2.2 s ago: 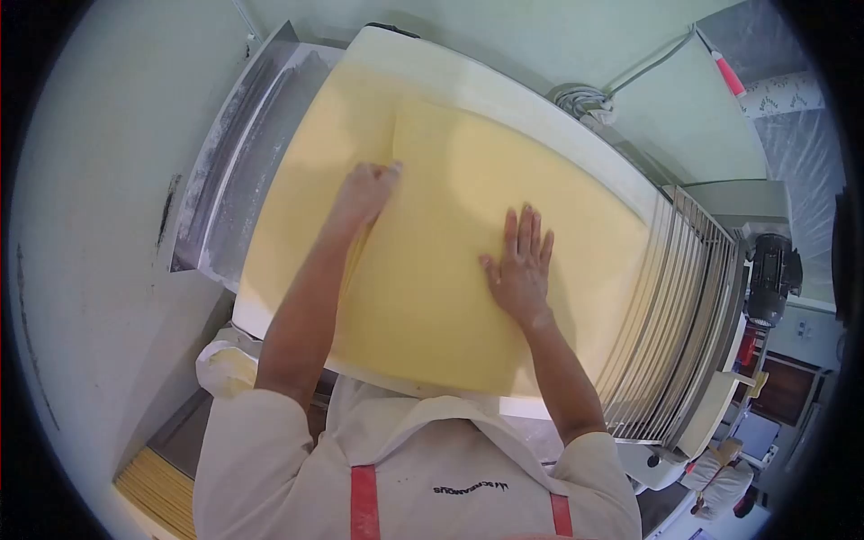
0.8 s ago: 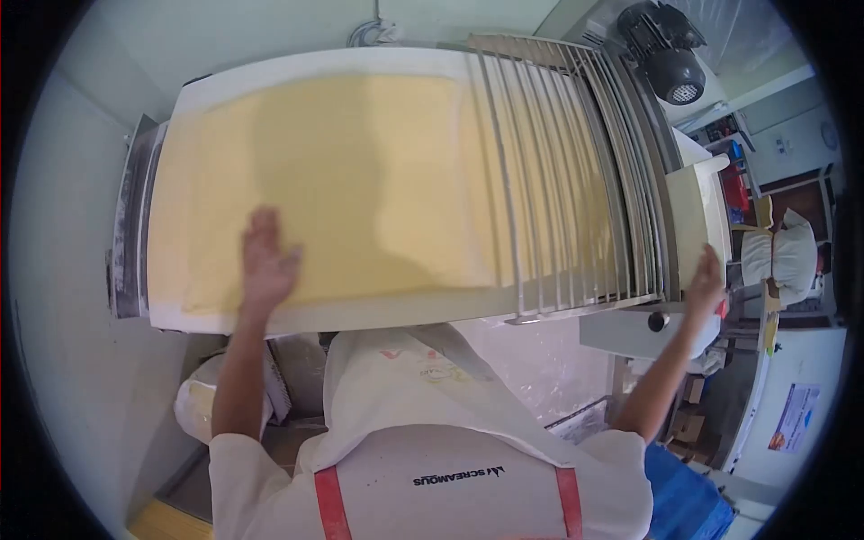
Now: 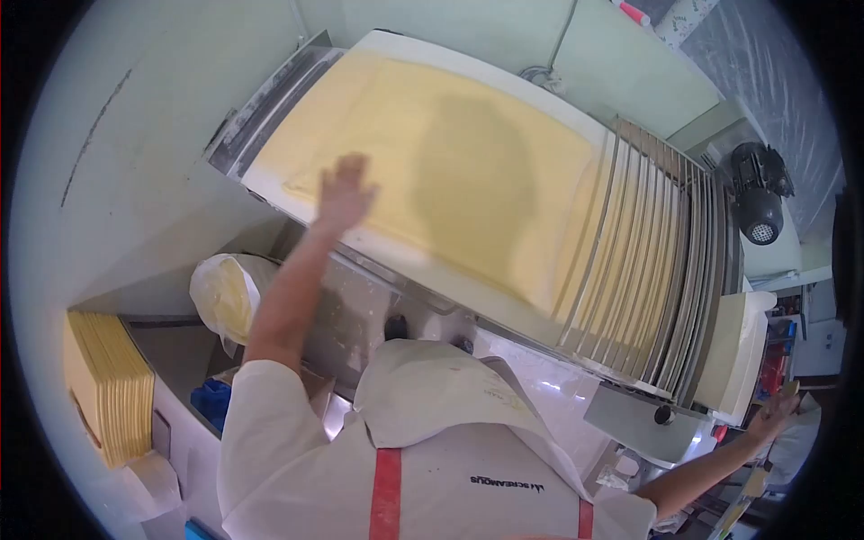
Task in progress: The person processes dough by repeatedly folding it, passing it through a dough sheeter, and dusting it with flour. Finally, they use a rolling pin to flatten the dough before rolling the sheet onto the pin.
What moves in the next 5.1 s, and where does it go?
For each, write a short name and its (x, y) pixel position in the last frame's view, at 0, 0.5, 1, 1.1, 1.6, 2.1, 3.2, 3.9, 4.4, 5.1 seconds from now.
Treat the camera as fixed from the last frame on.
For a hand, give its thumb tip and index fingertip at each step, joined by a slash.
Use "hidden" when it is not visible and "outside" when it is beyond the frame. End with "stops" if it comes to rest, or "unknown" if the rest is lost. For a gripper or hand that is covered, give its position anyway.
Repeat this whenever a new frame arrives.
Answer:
yellow dough sheet: (439, 182) (443, 173) (454, 177) (468, 192) (738, 402) stops
gray metal adjustment lever: hidden (643, 476) (643, 476) (643, 476) (643, 476) (641, 458) (644, 476) (642, 473) (643, 467) (637, 467)
left hand: (376, 189)/(363, 158) (262, 180)/(251, 168) (537, 267)/(529, 235) (557, 315)/(560, 284) (583, 479)/(584, 467) (639, 470)/(628, 467) (635, 479)/(629, 472) (642, 478)/(635, 473) (644, 477)/(636, 472) (634, 475)/(627, 470)
right hand: (786, 395)/(783, 385) (681, 324)/(688, 321) (731, 449)/(734, 440) (731, 427)/(725, 420) (722, 410)/(710, 402) (724, 418)/(716, 409) (710, 464)/(715, 462) (663, 467)/(663, 445) (659, 431)/(652, 418) (709, 463)/(713, 458)

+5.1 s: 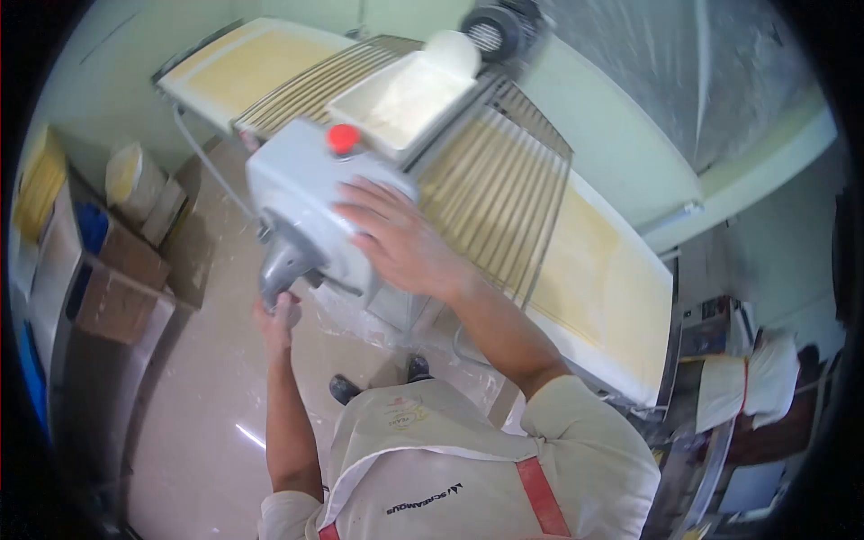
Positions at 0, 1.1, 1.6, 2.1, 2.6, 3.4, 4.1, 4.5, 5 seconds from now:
yellow dough sheet: (540, 236) (502, 184) (227, 100) stops
gray metal adjustment lever: (281, 266) (263, 280) (272, 269) (289, 267) (292, 265) (287, 276) stops
left hand: (285, 293)/(285, 289) (255, 283)/(264, 286) (273, 278)/(272, 289) (293, 291)/(290, 292) (290, 292)/(275, 288) (296, 232)/(261, 202) unknown
right hand: (365, 232)/(354, 202) (517, 265)/(503, 261) (446, 234)/(447, 211) (432, 189)/(404, 187) (386, 119)/(384, 105) (529, 117)/(530, 132) (600, 288)/(598, 284) (620, 310)/(619, 309) (602, 305)/(602, 301)

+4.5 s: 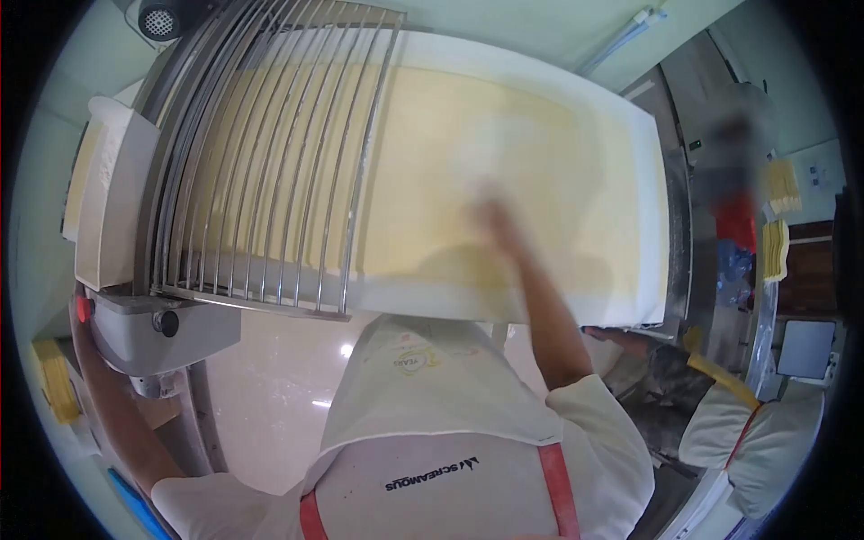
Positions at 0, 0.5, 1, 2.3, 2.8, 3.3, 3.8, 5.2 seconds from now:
yellow dough sheet: (398, 175) (398, 175) (398, 175) (283, 224) (158, 285) (158, 285) (158, 285) (497, 151)
gray metal adjustment lever: (153, 386) (153, 386) (153, 386) (153, 386) (155, 365) (152, 367) (131, 391) hidden
right hand: (564, 208)/(564, 204) (527, 211)/(531, 201) (542, 242)/(549, 227) (472, 233)/(509, 215) (422, 247)/(452, 221) (383, 264)/(399, 235) (356, 244)/(357, 219) (574, 158)/(586, 134)

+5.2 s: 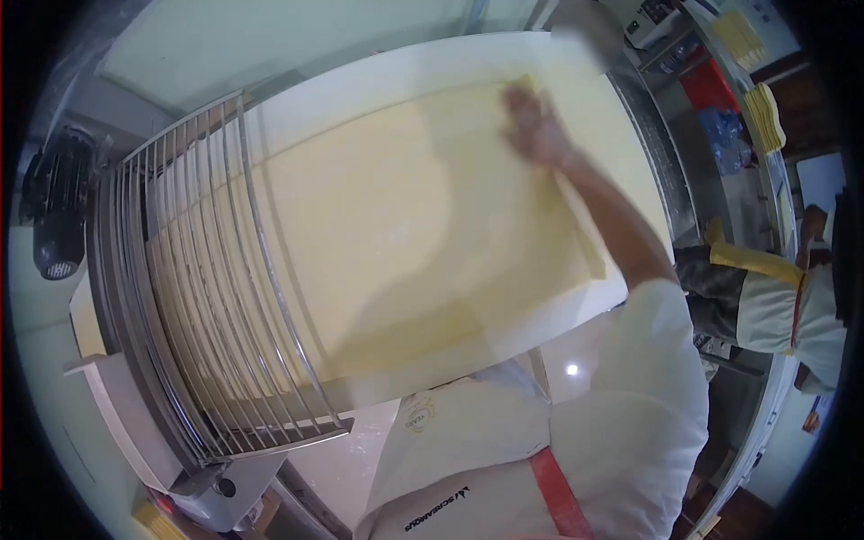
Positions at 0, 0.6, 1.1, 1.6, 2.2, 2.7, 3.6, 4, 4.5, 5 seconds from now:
yellow dough sheet: (385, 229) (319, 251) (270, 299) (252, 296) (114, 372) stops
gray metal adjustment lever: hidden hidden hidden hidden (230, 527) (230, 527) (235, 509) (235, 510) (229, 522) (204, 523)
left hand: (136, 462)/(132, 458) (145, 483)/(141, 475) (151, 485)/(148, 477) (151, 485)/(149, 476) (148, 481)/(147, 473) (173, 513)/(162, 507) (248, 508)/(243, 506) (251, 503)/(244, 503) (256, 515)/(240, 505) (124, 427)/(117, 417)
right hand: (498, 143)/(500, 107) (388, 124)/(408, 109) (386, 362)/(379, 352) (264, 199)/(244, 178) (299, 320)/(272, 306) (215, 499)/(201, 478) (193, 467)/(197, 457) (151, 477)/(140, 470) (132, 442)/(129, 424) (95, 470)/(70, 439)

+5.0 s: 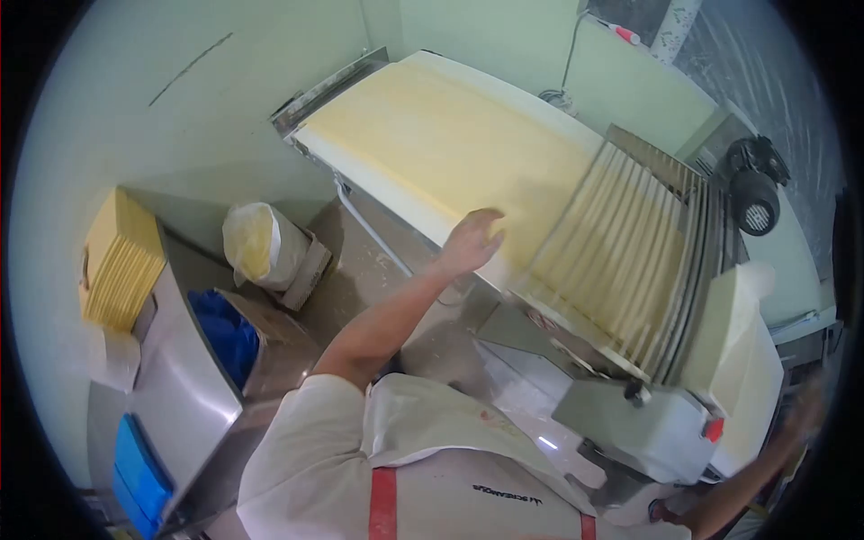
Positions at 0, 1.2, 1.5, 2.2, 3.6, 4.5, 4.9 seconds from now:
yellow dough sheet: (473, 162) (474, 182) (485, 181) (533, 218) (627, 311) (730, 373) (730, 373)
gray metal adjustment lever: (614, 486) hidden hidden hidden hidden (610, 493) (597, 477)
left hand: (502, 239)/(501, 216) (415, 75)/(421, 64) (396, 119)/(402, 125) (480, 131)/(484, 142) (547, 295)/(562, 296) (588, 494)/(590, 477) (593, 489)/(591, 482)
right hand: (811, 376)/(817, 364) (613, 215)/(618, 215) (435, 182)/(435, 186) (455, 199)/(468, 208) (573, 237)/(581, 225) (670, 463)/(682, 452) (664, 473)/(669, 454)

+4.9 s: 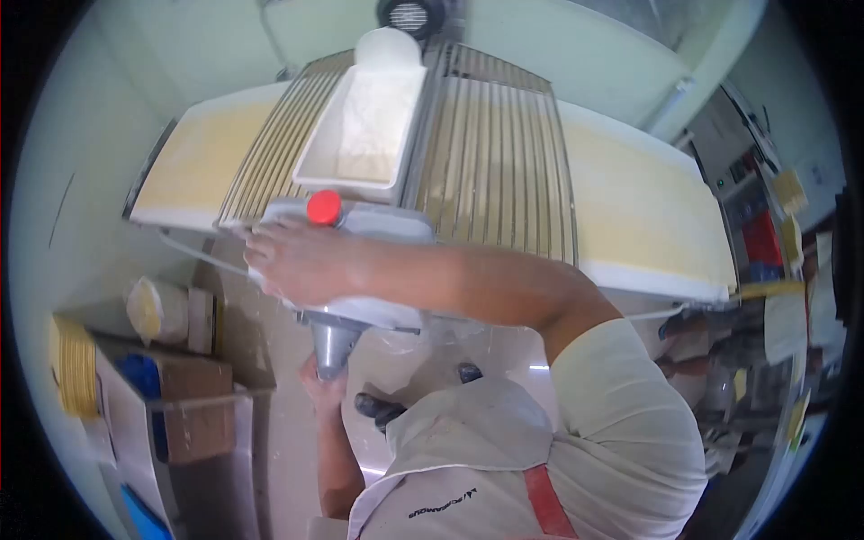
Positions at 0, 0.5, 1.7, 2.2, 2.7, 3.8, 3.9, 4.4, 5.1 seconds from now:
yellow dough sheet: (527, 169) (527, 169) (527, 169) (527, 169) (527, 169) (527, 169) (527, 169) (527, 169) (610, 199)
left hand: (341, 363)/(335, 355) (344, 360)/(330, 361) (340, 362)/(326, 362) (335, 357)/(323, 361) (340, 359)/(324, 359) (373, 415)/(359, 405) (510, 373)/(509, 369) (612, 251)/(603, 248) (610, 242)/(605, 241)
right hand: (278, 289)/(264, 262) (243, 258)/(247, 244) (265, 236)/(256, 187) (259, 228)/(254, 191) (270, 208)/(269, 185) (629, 102)/(632, 108) (671, 118)/(668, 121) (684, 142)/(677, 141) (639, 150)/(632, 141)

